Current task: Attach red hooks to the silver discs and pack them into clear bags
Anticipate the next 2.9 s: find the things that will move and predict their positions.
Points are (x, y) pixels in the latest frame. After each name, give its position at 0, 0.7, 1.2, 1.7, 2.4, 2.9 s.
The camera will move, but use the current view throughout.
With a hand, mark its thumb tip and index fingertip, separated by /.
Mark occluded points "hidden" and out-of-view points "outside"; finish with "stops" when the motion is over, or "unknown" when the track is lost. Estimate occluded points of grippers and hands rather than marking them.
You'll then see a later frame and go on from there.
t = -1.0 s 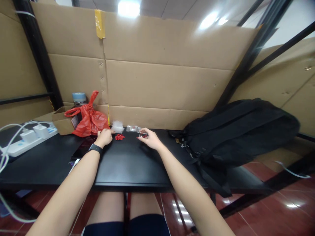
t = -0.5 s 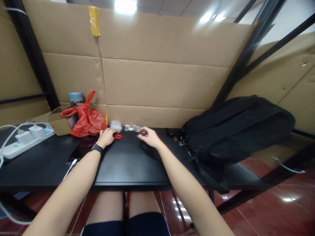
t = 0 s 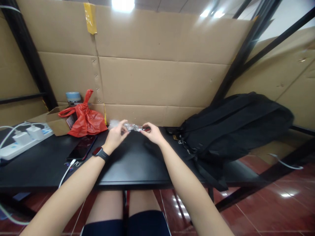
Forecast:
silver discs with red hooks: (146, 128) (147, 135) (144, 136) (141, 137) (136, 136) (135, 135)
small clear plastic bag: (127, 127) (137, 135) (136, 135) (135, 136) (136, 139) (135, 136)
left hand: (128, 132)/(128, 122) (136, 147)/(138, 142) (136, 148)/(139, 144) (135, 150)/(138, 145) (131, 146)/(134, 140) (131, 138)/(130, 141)
right hand: (141, 131)/(143, 128) (143, 142)/(143, 135) (141, 143)/(142, 138) (142, 143)/(140, 140) (141, 139)/(139, 139) (140, 139)/(141, 141)

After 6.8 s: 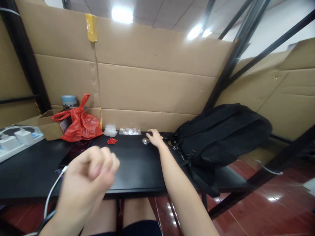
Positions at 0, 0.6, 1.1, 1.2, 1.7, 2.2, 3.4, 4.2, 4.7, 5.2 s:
silver disc: (145, 141) (146, 139) (141, 133) (138, 134) (132, 134) (129, 134) (133, 149) (131, 150) (131, 150) (133, 148)
small red hook: hidden hidden (118, 134) (120, 134) (126, 134) (127, 135) (133, 147) stops
left hand: (103, 176)/(103, 173) (116, 141)/(115, 140) (118, 135)/(119, 135) (121, 134)/(121, 134) (127, 136)/(128, 137) (127, 135)/(127, 136) (115, 146)/(129, 131) (113, 147)/(129, 134) (112, 148)/(129, 131) (130, 150)/(130, 140)
right hand: (148, 134)/(148, 132) (145, 144)/(145, 138) (138, 137)/(138, 131) (135, 138)/(135, 130) (128, 141)/(129, 132) (129, 134)/(129, 136) (133, 148)/(136, 150) stops

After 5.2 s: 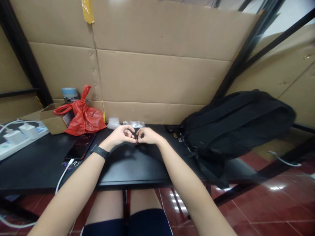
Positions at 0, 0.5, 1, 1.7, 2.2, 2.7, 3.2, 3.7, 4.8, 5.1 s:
silver disc: hidden hidden (148, 131) (150, 132) (138, 127) (136, 127) (135, 126) (132, 125) (129, 134) (127, 133)
small red hook: hidden hidden hidden (117, 133) (126, 128) (130, 127) (130, 127) (131, 128) (128, 134) (127, 133)
left hand: (135, 143)/(134, 133) (139, 143)/(140, 140) (117, 130)/(116, 127) (117, 134)/(115, 135) (127, 129)/(127, 128) (130, 127)/(130, 127) (129, 128)/(130, 127) (131, 129)/(130, 129) (128, 134)/(128, 136) (129, 133)/(128, 135)
right hand: (137, 142)/(139, 142) (138, 138)/(138, 139) (146, 133)/(146, 131) (148, 135)/(148, 130) (133, 132)/(133, 125) (130, 134)/(132, 126) (130, 130)/(132, 129) (133, 128)/(133, 131) (137, 140)/(137, 141) (138, 139)/(138, 139)

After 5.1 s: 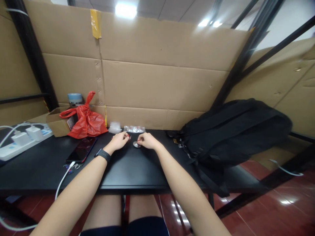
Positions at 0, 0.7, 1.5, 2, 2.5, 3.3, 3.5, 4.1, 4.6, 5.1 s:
silver disc: (137, 144) (134, 138) (139, 134) (148, 130) (145, 142) (140, 142) (137, 141) (133, 141) stops
small red hook: (138, 142) (134, 138) (138, 135) (148, 130) (145, 142) (140, 142) hidden hidden hidden hidden
silver disc: (128, 137) (132, 137) (139, 134) (148, 130) (145, 142) (140, 142) (138, 141) (133, 141) stops
small red hook: (128, 138) (131, 137) (135, 136) (147, 131) (144, 142) (140, 143) hidden hidden hidden hidden
small clear plastic bag: hidden hidden (114, 127) (135, 141) (137, 144) (136, 143) (136, 143) (135, 143) (133, 140) (134, 140)
left hand: (129, 137)/(129, 140) (132, 137)/(132, 138) (111, 134)/(115, 129) (135, 146)/(134, 142) (137, 152)/(135, 143) (137, 152)/(135, 136) (138, 152)/(135, 135) (132, 146)/(134, 142) (127, 146)/(133, 143) (130, 140)/(127, 143)
right hand: (138, 143)/(138, 143) (133, 135)/(131, 132) (135, 136)/(135, 132) (144, 133)/(143, 129) (146, 150)/(144, 146) (142, 149)/(137, 143) (139, 146)/(136, 139) (137, 144)/(138, 146) (138, 141)/(138, 142) (140, 139)/(142, 141)

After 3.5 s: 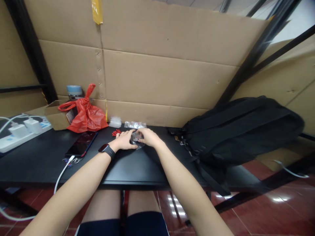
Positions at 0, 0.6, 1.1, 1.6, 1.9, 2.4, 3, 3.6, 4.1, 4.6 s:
silver disc: (138, 137) (134, 137) (134, 135) (135, 136) (137, 136) (134, 134) (135, 132) (156, 130) hidden hidden
silver disc: (138, 137) (134, 137) (134, 135) (135, 136) (137, 136) (134, 134) (135, 132) (156, 130) hidden hidden
small clear plastic bag: (136, 139) (136, 139) (134, 136) (135, 136) (137, 136) (134, 134) (135, 132) (156, 130) (154, 130) (153, 129)
left hand: (138, 148)/(136, 130) (132, 142)/(135, 138) (128, 142)/(133, 139) (130, 135)/(128, 139) (135, 140)/(137, 137) (129, 135)/(131, 130) (131, 135)/(131, 127) (131, 138)/(133, 130) stops
right hand: (140, 142)/(137, 135) (138, 140)/(139, 142) (139, 137)/(139, 138) (140, 135)/(143, 137) (140, 139)/(137, 137) unknown

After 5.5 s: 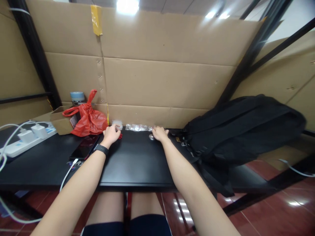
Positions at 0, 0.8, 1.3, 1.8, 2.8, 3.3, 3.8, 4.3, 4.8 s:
silver disc: (152, 137) (152, 137) (152, 137) (153, 135) (139, 130) (137, 130) (138, 130) (136, 128) (135, 129)
small red hook: hidden hidden hidden (120, 135) (133, 131) stops
left hand: (118, 131)/(120, 128) (113, 136)/(121, 131) (115, 136)/(122, 134) (120, 133)/(120, 135) (132, 131)/(133, 131) stops
right hand: (153, 129)/(151, 131) (152, 131)/(151, 129) (151, 130)/(151, 129) (151, 140)/(150, 135) (134, 136)/(135, 126) (133, 136)/(135, 127) (133, 135)/(137, 128) (134, 132)/(137, 131) (135, 130)/(135, 134)

